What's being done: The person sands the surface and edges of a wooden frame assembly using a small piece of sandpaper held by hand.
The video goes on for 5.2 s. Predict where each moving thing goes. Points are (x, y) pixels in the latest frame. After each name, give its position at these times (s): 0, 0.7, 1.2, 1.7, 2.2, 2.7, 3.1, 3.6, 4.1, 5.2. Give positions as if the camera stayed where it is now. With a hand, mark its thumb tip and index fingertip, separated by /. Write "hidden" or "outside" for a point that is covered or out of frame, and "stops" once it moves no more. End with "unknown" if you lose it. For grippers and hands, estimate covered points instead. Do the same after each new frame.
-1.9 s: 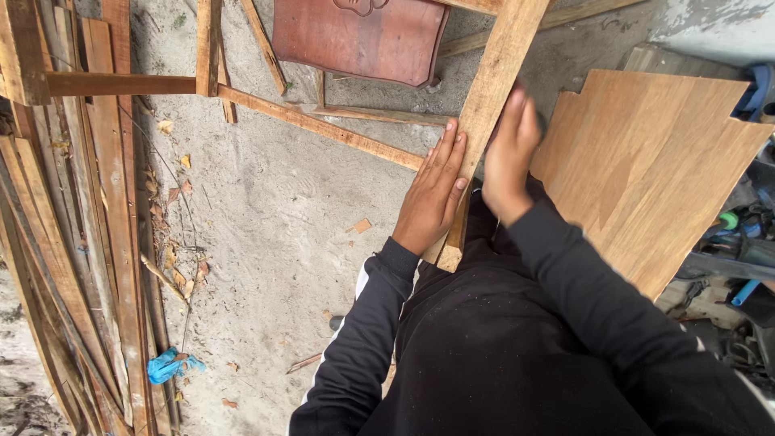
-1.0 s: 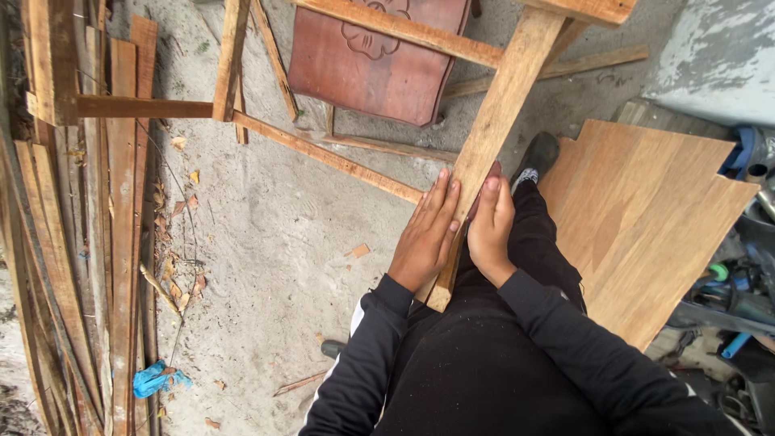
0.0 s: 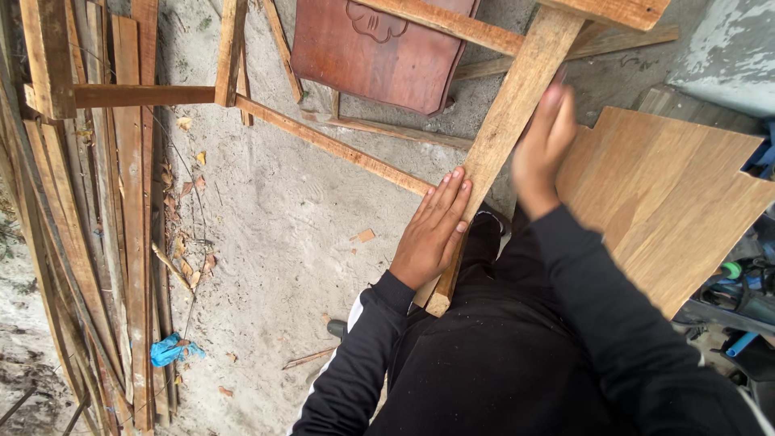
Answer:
small piece of reddish-brown sandpaper: (558, 78) (477, 216) (461, 252) (456, 260) (454, 266) (479, 214) (511, 157) (550, 86) (557, 78) (505, 179)
left hand: (464, 221)/(468, 180) (464, 219)/(469, 178) (463, 221)/(468, 181) (462, 222)/(469, 182) (463, 224)/(467, 184) (468, 218)/(470, 176) (504, 175)/(496, 129) (506, 169)/(503, 120) (503, 170)/(505, 123) (489, 170)/(499, 127)
right hand: (556, 91)/(538, 100) (477, 227)/(465, 211) (459, 255)/(455, 257) (458, 270)/(463, 270) (455, 278)/(461, 279) (481, 220)/(490, 226) (514, 161)/(516, 165) (561, 76)/(544, 83) (563, 86)/(553, 94) (509, 181)/(505, 185)

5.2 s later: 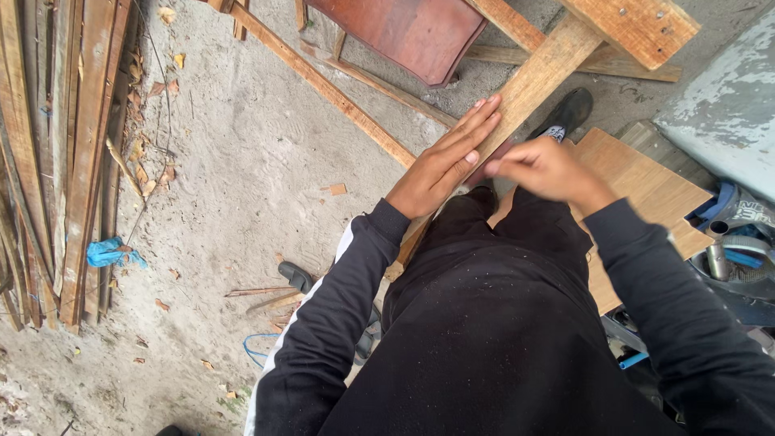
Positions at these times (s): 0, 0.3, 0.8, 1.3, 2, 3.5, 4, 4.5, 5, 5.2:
small piece of reddish-brown sandpaper: (488, 167) (500, 154) (522, 131) outside outside outside outside outside outside outside
left hand: (477, 154)/(498, 114) (480, 153)/(499, 110) (526, 131)/(524, 77) outside (621, 25)/outside outside outside outside outside outside
right hand: (491, 170)/(486, 172) (423, 241)/(423, 241) (510, 143)/(509, 151) outside outside outside outside outside outside outside

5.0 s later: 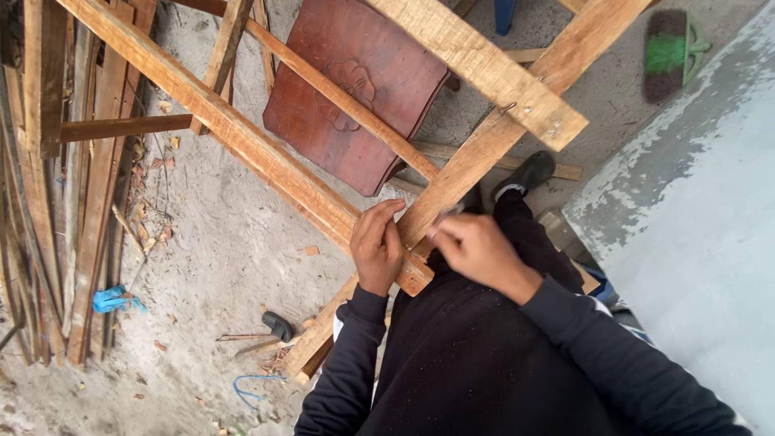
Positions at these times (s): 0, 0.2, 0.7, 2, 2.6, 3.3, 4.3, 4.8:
small piece of reddish-brown sandpaper: (446, 218) (479, 188) (472, 184) (409, 222) (416, 232) (410, 222) (445, 154) (451, 175)
left hand: (388, 218)/(400, 204) (387, 218)/(398, 205) (375, 223)/(383, 215) (363, 209)/(365, 200) (364, 207)/(368, 199) (361, 206)/(368, 201) (403, 227)/(406, 210) (419, 227)/(412, 193)
right hand: (428, 233)/(440, 248) (483, 174)/(474, 186) (473, 170)/(472, 188) (406, 237)/(427, 240) (403, 236)/(424, 241) (407, 236)/(422, 245) (437, 171)/(443, 176) (450, 182)/(453, 188)

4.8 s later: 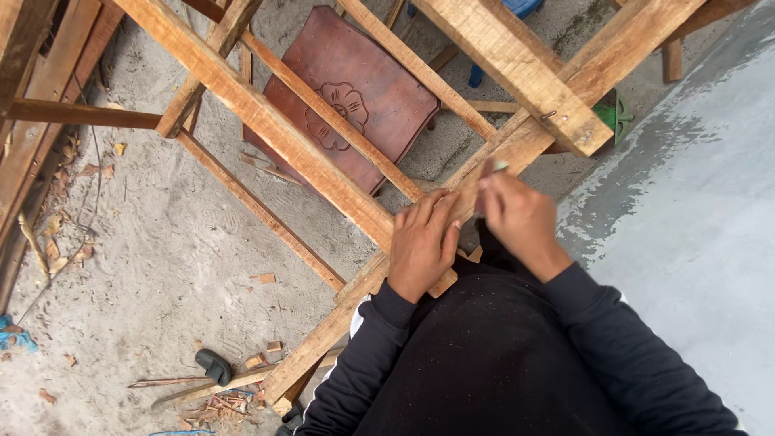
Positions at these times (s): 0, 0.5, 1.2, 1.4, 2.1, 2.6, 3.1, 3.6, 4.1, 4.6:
small piece of reddish-brown sandpaper: (489, 177) (658, 87) (665, 56) (622, 43) outside (651, 44) (623, 72) (651, 59) (678, 35) (654, 55)
left hand: (458, 223)/(453, 190) (530, 191)/(514, 148) (555, 169)/(531, 125) (584, 112)/(577, 69) (590, 89)/(591, 63) (611, 57)/(624, 31) (600, 65)/(612, 35) (596, 70)/(613, 40) (594, 69)/(608, 44) (597, 68)/(606, 46)
right hand: (488, 183)/(489, 190) (613, 108)/(623, 123) (700, 33)/(686, 58) (614, 76)/(618, 81) (686, 0)/(678, 14) (645, 59)/(643, 56) (620, 78)/(619, 81) (654, 50)/(623, 68) (689, 14)/(653, 43) (659, 42)/(642, 82)

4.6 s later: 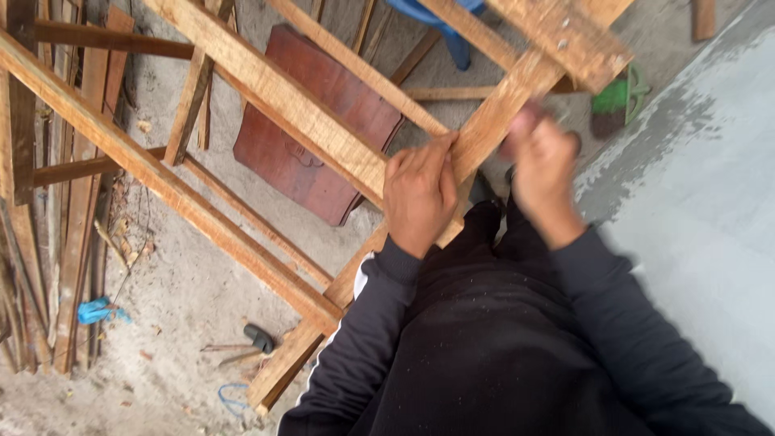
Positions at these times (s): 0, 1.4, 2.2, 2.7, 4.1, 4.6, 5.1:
small piece of reddish-brown sandpaper: (521, 127) (479, 162) (487, 158) (497, 151) (515, 140) (576, 19) (553, 81)
left hand: (444, 159)/(451, 135) (446, 163)/(455, 134) (447, 160)/(457, 132) (445, 159)/(455, 132) (444, 165)/(451, 137) (445, 155)/(451, 138) (502, 137)/(458, 114)
right hand: (518, 119)/(517, 151) (472, 170)/(470, 175) (480, 161)/(490, 174) (485, 162)/(483, 170) (518, 128)/(512, 143) (559, 66)/(584, 56) (576, 104)/(558, 97)

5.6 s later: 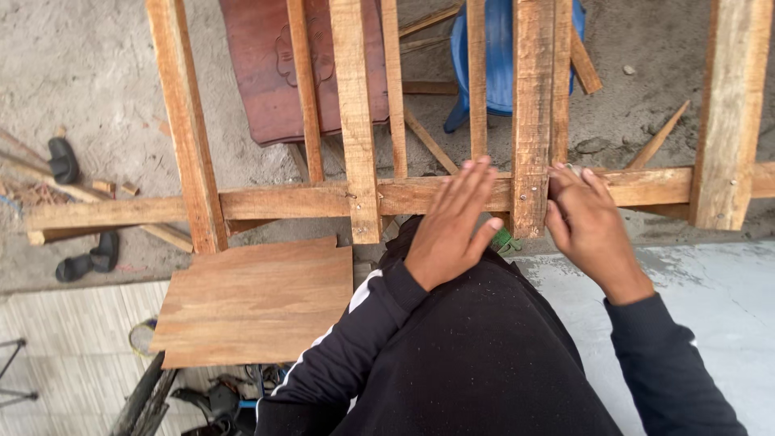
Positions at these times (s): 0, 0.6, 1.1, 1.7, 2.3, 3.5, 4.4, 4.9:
small piece of reddish-brown sandpaper: (557, 182) (570, 171) (616, 168) (566, 173) (548, 122) (539, 117) (405, 180) (389, 178)
left hand: (497, 219)/(490, 169) (520, 209)/(525, 204) (556, 187)/(548, 141) (549, 180)/(542, 136) (472, 184)/(463, 160) (465, 182)/(463, 169) (353, 172)/(340, 136) (356, 168)/(342, 133)
right hand: (549, 200)/(551, 196) (573, 178)/(584, 181) (607, 190)/(617, 185) (575, 181)/(558, 176) (563, 138)/(549, 129) (546, 135)/(527, 126) (406, 188)/(418, 193) (395, 191)/(390, 186)

